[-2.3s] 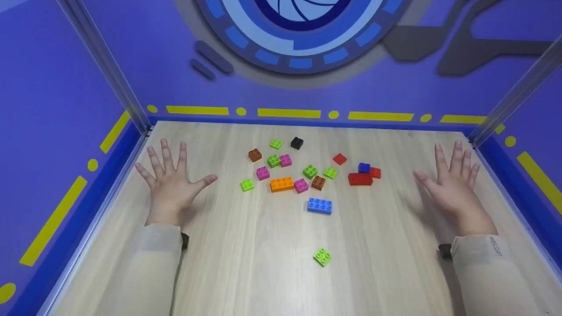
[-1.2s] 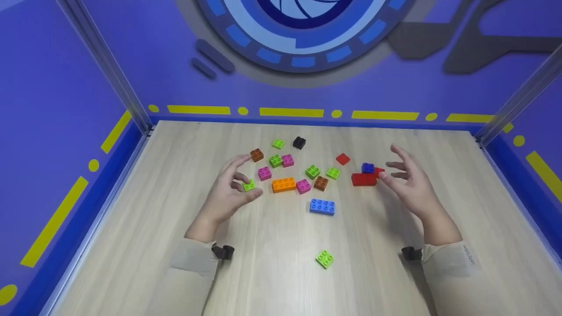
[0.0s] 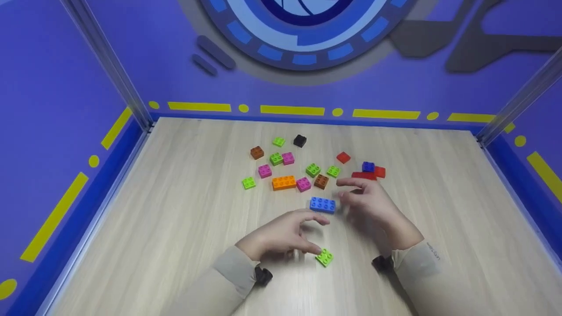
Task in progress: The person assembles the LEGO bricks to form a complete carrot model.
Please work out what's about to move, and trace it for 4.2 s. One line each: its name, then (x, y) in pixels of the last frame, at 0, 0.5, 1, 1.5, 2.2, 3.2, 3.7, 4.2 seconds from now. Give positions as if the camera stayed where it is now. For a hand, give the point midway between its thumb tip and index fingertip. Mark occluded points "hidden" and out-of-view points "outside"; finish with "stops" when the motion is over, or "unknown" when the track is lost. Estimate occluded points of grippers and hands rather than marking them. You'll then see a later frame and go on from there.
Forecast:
flat lime green square brick: (325, 257) (325, 257) (325, 257) (325, 253) (318, 233) (312, 221) (313, 223) (315, 225)
long light blue brick: (322, 205) (322, 205) (322, 205) (322, 205) (323, 202) (319, 204) (316, 212) (315, 216)
left hand: (329, 239) (329, 249) (328, 252) (326, 253) (321, 235) (312, 215) stops
right hand: (340, 192) (336, 200) (334, 207) (334, 208) (335, 205) (332, 208) (328, 215) (327, 220)

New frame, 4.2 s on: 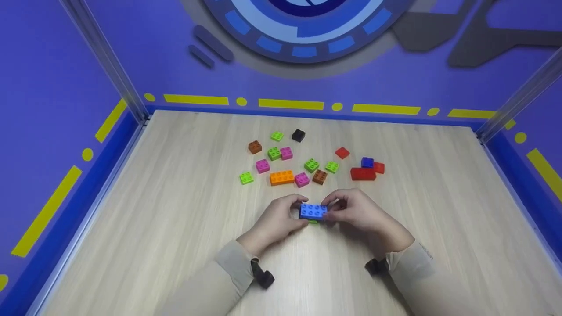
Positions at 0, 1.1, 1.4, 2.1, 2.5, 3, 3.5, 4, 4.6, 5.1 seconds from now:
left hand: (311, 214) (312, 213) (312, 213) (311, 215) (311, 214) (311, 214) (286, 178) (278, 180) stops

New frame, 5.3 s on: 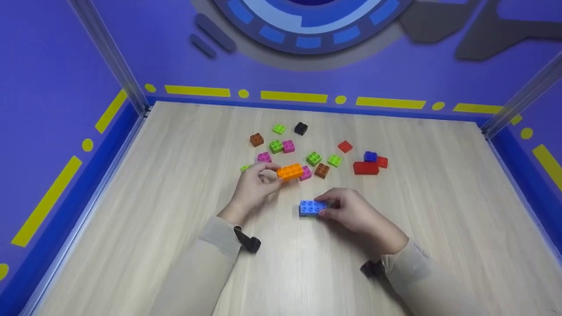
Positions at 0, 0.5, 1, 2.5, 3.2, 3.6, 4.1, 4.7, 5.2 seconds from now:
long orange brick: (289, 172) (295, 180) (298, 188) (303, 201) stops
left hand: (285, 179) (289, 186) (291, 191) (297, 203) (297, 205) (296, 205) (296, 206) (311, 203) (313, 203)

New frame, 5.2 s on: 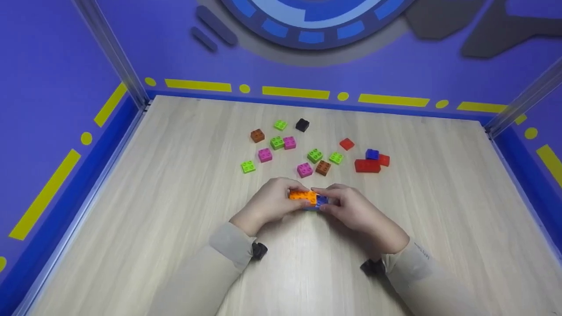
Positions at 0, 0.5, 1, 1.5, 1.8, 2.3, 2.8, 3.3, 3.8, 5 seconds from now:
long red brick: (367, 166) (367, 166) (367, 166) (366, 166) (366, 167) (364, 168) (359, 171) (350, 173) (344, 177) (329, 197)
right hand: (319, 202) (319, 201) (360, 168) (377, 167) (377, 168) (376, 173) (369, 173) (360, 175) (353, 179) (336, 199)

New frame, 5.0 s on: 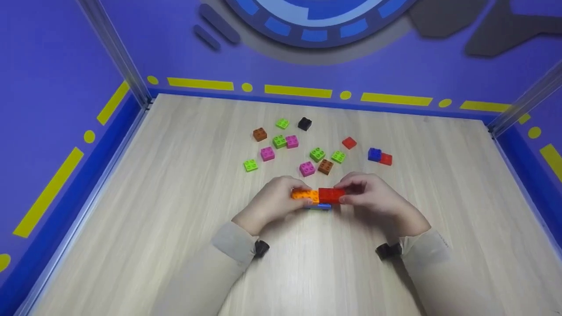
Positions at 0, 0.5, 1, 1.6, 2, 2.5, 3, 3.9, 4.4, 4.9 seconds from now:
pink square brick: (267, 154) (267, 154) (267, 154) (267, 154) (267, 154) (267, 154) (267, 154) (271, 155) (275, 160) (277, 163)
left hand: (314, 200) (315, 200) (314, 200) (314, 200) (314, 200) (314, 199) (293, 172) (274, 157) (276, 163) (277, 167)

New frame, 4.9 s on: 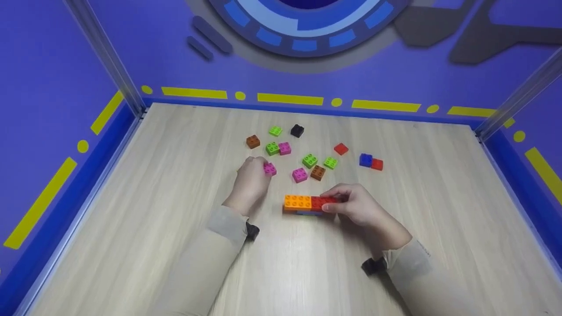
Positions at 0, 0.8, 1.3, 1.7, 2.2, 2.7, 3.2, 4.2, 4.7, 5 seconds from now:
pink square brick: (270, 169) (274, 178) (283, 186) (287, 193) (290, 197) stops
left hand: (270, 173) (281, 181) (289, 193) (294, 198) (297, 203) (299, 203) stops

